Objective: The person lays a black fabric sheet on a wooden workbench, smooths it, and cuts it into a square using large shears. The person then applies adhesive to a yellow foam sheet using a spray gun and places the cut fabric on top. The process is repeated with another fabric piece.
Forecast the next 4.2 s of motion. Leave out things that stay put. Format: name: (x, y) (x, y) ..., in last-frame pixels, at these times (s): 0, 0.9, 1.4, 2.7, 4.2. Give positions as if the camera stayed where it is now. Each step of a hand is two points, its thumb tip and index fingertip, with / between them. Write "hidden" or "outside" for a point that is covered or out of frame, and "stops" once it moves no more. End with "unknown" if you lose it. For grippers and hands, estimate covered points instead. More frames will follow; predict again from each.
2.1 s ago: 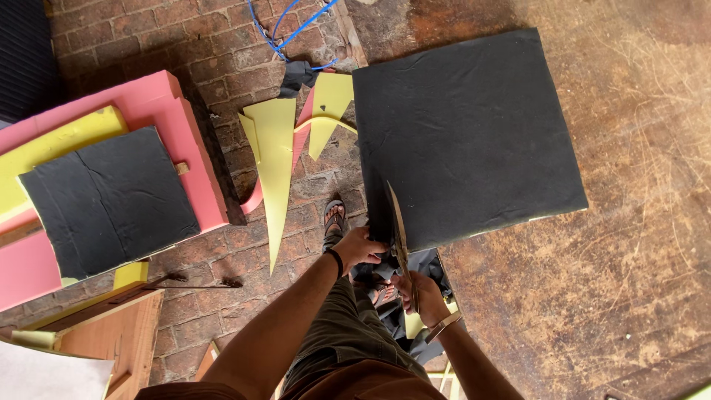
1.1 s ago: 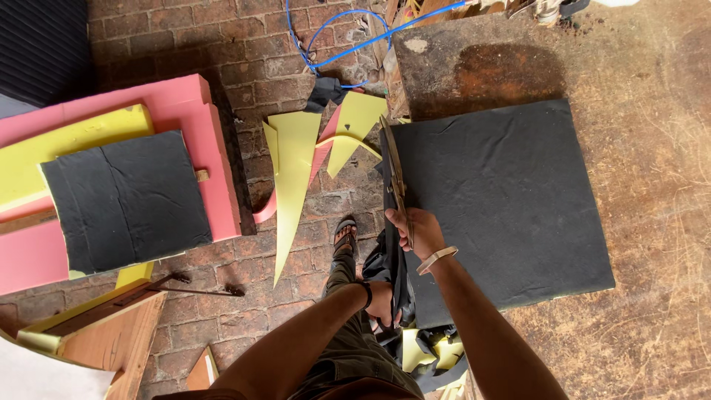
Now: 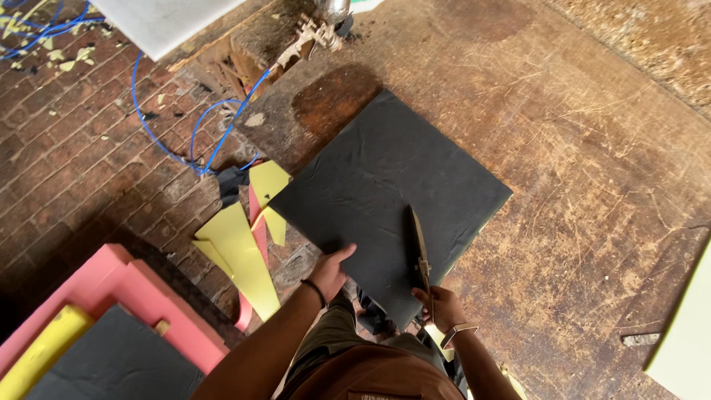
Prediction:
large metal shears: (423, 264) (371, 299) (352, 295) outside (556, 394)
black fabric-covered foam square: (391, 202) (218, 338) (146, 378) (124, 380) (124, 380)
yellow foam square with grey backing: outside outside outside outside (461, 282)
left hand: (352, 244)/(353, 240) (204, 364)/(199, 359) outside outside (389, 278)/(392, 271)
right hand: (414, 291)/(417, 301) (390, 319)/(401, 319) (377, 307)/(379, 313) outside (525, 399)/outside

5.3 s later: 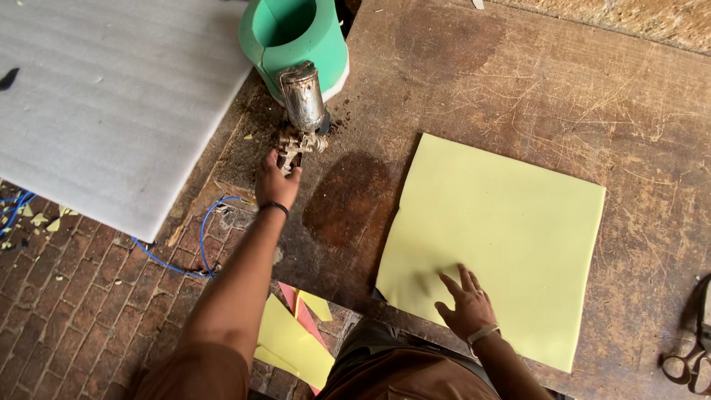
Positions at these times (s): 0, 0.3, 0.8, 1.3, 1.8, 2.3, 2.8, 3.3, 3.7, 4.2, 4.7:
metal spray gun: (302, 124) (301, 121) (431, 151) (506, 173) (461, 154) (531, 147) outside outside outside (473, 367) (501, 386)
blue air hose: (204, 239) (204, 239) (216, 292) (283, 311) (285, 322) (328, 303) (376, 313) (397, 360) (382, 369) (310, 342) (301, 321)
left hand: (299, 170)/(273, 152) (304, 178)/(294, 175) (392, 223)/(390, 213) (406, 314)/(399, 313) (392, 335)/(390, 332) (373, 313)/(359, 313) (418, 331)/(405, 326) outside/(436, 387) outside/(414, 397) (333, 389)/(336, 363) (322, 362)/(327, 337)
right hand: (440, 308)/(444, 277) (435, 317)/(442, 281) (401, 226)/(437, 196) (473, 214)/(498, 195) (450, 199)/(454, 192) (504, 187)/(511, 182) (652, 249)/(653, 247) (646, 377)/(640, 376) outside (459, 358)/(461, 354) (490, 362)/(508, 343)

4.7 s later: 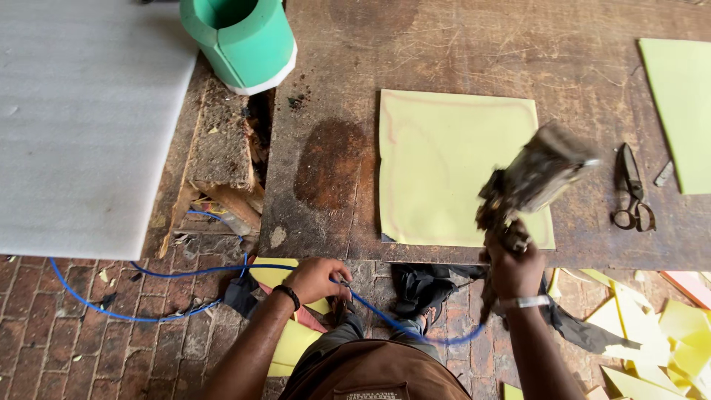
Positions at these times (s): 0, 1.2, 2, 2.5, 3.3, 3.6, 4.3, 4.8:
metal spray gun: (520, 194) (638, 195) (688, 209) (579, 179) (554, 230) (515, 168) (343, 83) (296, 95)
blue air hose: (317, 276) (367, 273) (397, 281) (359, 289) (336, 245) (318, 237) (236, 267) (231, 252)
left hand: (350, 299)/(347, 279) (407, 294)/(401, 277) (446, 303)/(436, 284) (401, 303)/(393, 281) (359, 261)/(363, 244) (340, 249)/(342, 235) (251, 256)/(251, 254) (225, 259)/(227, 258)
right hand: (492, 234)/(499, 219) (582, 234)/(609, 214) (624, 241)/(641, 222) (542, 229)/(555, 205) (521, 263)/(520, 264) (483, 209)/(491, 198) (326, 130)/(347, 109) (278, 132)/(311, 116)

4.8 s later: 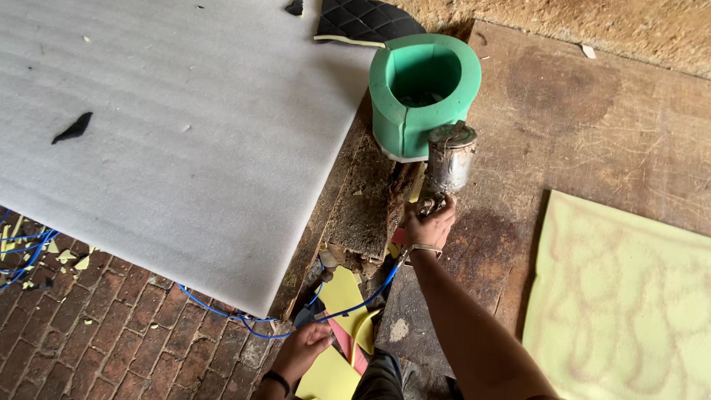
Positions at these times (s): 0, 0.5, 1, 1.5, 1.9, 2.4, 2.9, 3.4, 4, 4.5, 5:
metal spray gun: (444, 178) (449, 204) stops
blue air hose: (328, 317) (343, 334) stops
black fabric sheet: outside outside outside outside (553, 336) (549, 352) outside outside outside outside outside
left hand: (329, 339)/(328, 332) (409, 308)/(408, 298) outside outside (523, 337)/(526, 328) (536, 339)/(539, 334) outside outside outside outside outside
right hand: (408, 207)/(450, 198) (491, 310)/(505, 299) outside outside outside outside outside outside outside outside outside

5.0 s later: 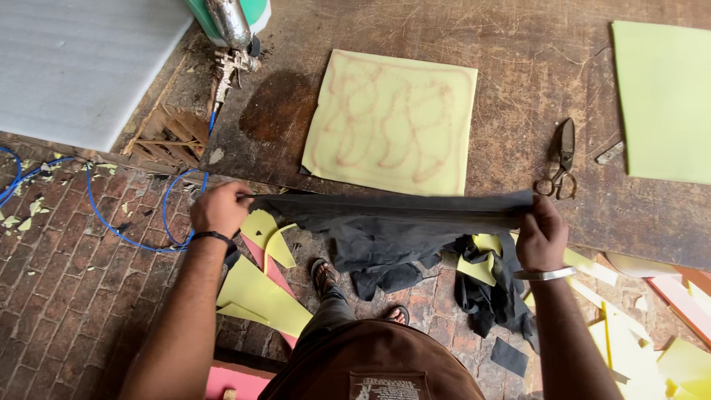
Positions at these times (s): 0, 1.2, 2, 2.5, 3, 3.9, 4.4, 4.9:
black fabric sheet: (389, 228) (385, 118) (374, 63) (380, 109) (381, 107) (382, 127) (385, 119) (387, 95)
left hand: (250, 200)/(248, 195) (294, 46)/(287, 43) (373, 79)/(373, 66) (359, 80)/(352, 60) (343, 138)/(335, 114) (364, 209)/(362, 181) (357, 123)/(354, 100) (362, 97)/(357, 74)
right hand: (526, 210)/(517, 203) (518, 91)/(522, 100) (355, 123)/(363, 102) (445, 94)/(471, 83) (432, 141)/(463, 130) (384, 216)/(402, 193) (390, 147)/(410, 131) (399, 78)/(423, 64)

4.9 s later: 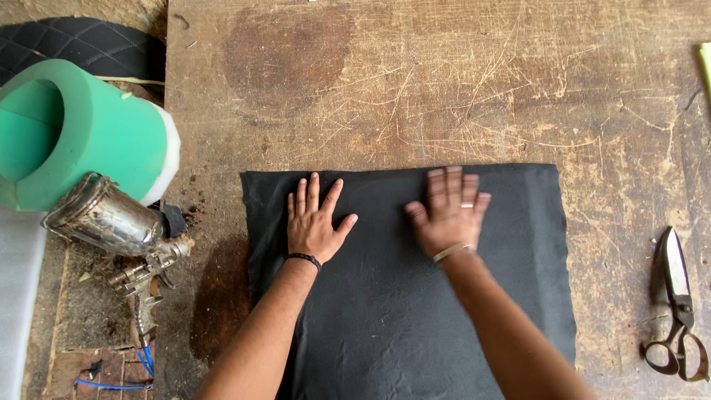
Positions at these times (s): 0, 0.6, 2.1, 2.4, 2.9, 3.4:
large metal shears: (680, 306) (680, 306) (646, 368) outside outside outside
black fabric sheet: (409, 283) (408, 291) (417, 342) (420, 360) (424, 354) (391, 329)
left hand: (355, 218)/(339, 181) (359, 222)/(343, 185) outside outside outside outside
right hand: (407, 198)/(437, 163) (490, 257)/(526, 227) outside outside outside outside

